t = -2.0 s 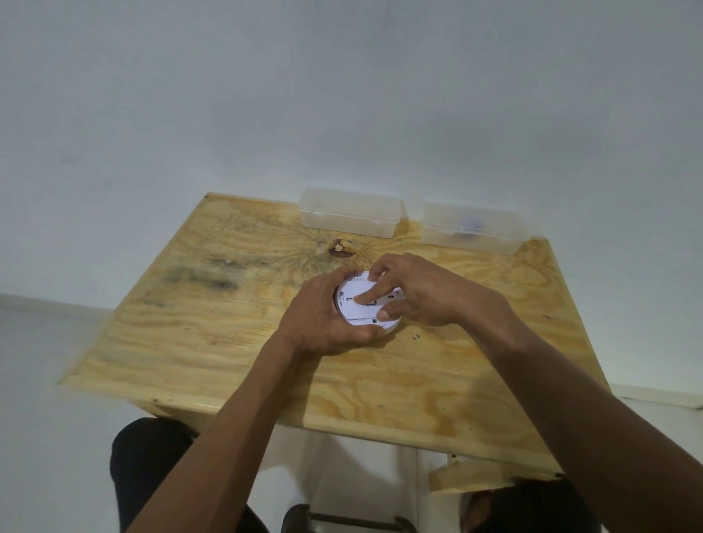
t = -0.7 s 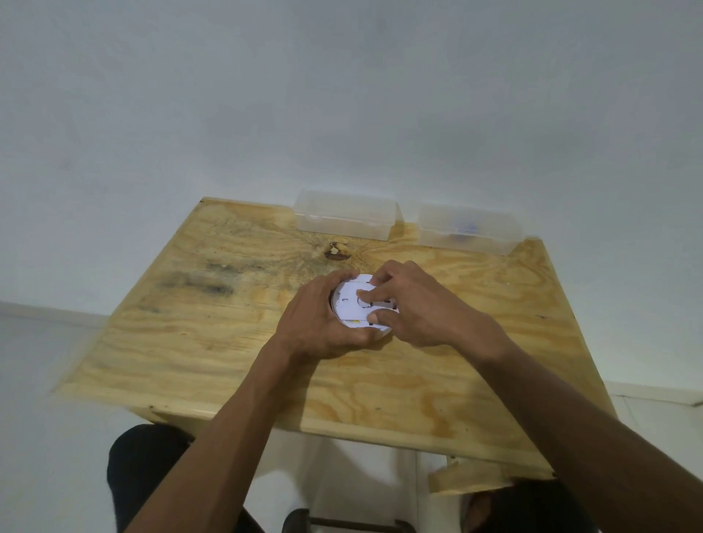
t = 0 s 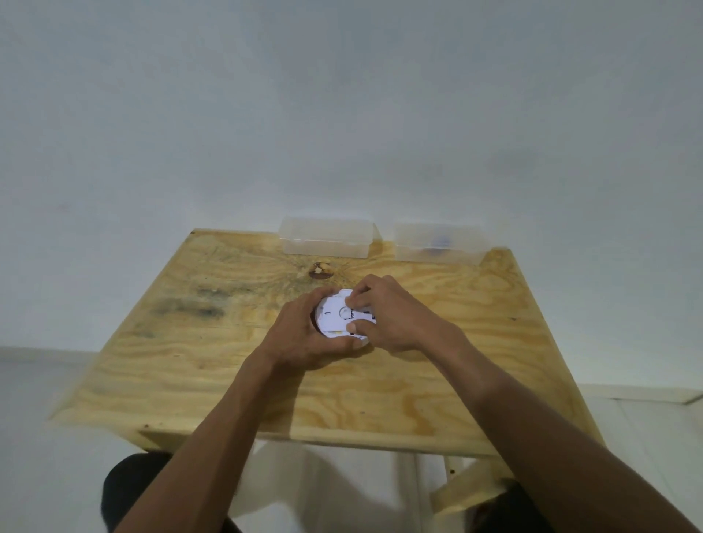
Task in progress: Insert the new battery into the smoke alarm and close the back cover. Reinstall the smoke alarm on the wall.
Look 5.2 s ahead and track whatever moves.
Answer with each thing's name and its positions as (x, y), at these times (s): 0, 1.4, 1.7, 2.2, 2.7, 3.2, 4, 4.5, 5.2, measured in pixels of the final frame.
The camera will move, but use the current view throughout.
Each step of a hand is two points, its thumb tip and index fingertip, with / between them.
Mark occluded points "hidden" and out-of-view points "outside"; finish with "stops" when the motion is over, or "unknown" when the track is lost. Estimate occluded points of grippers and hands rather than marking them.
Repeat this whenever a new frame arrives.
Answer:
round white smoke alarm: (345, 315) (347, 310) (351, 305) (361, 290) (374, 255) (369, 260) (365, 260) (360, 254) (364, 251)
left hand: (364, 343)/(347, 292) (320, 297)/(337, 292) (329, 309)/(340, 299) (338, 289)/(342, 277) (348, 263)/(349, 238) (344, 265)/(346, 244) (340, 267)/(341, 245) stops
right hand: (349, 324)/(352, 309) (363, 310)/(358, 303) (372, 305)/(367, 297) (384, 294)/(379, 285) (404, 261)/(398, 250) (397, 265)/(391, 255) (393, 265)/(387, 255) (389, 268)/(389, 250) (396, 265)/(396, 249)

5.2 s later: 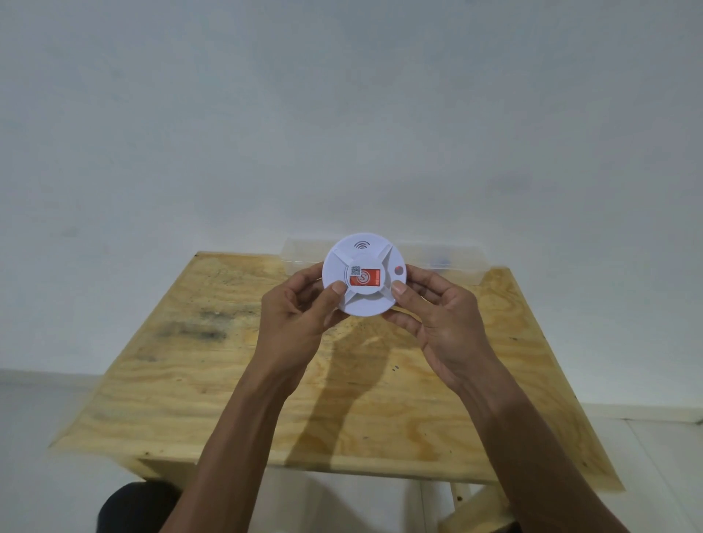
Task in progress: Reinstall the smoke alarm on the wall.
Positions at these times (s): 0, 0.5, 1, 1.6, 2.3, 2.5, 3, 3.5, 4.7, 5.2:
round white smoke alarm: (365, 275) (364, 275) (363, 274) (362, 275) (364, 271) (364, 267) (358, 149) outside outside outside
left hand: (339, 287)/(338, 267) (339, 287)/(337, 268) (337, 288)/(337, 268) (338, 288)/(337, 268) (339, 284)/(338, 263) (340, 279)/(340, 259) (334, 156)/(336, 143) outside outside outside
right hand: (396, 288)/(395, 273) (393, 288)/(394, 271) (394, 288)/(394, 270) (394, 287)/(394, 269) (395, 284)/(395, 267) (394, 279)/(395, 262) (389, 159)/(390, 147) outside outside outside

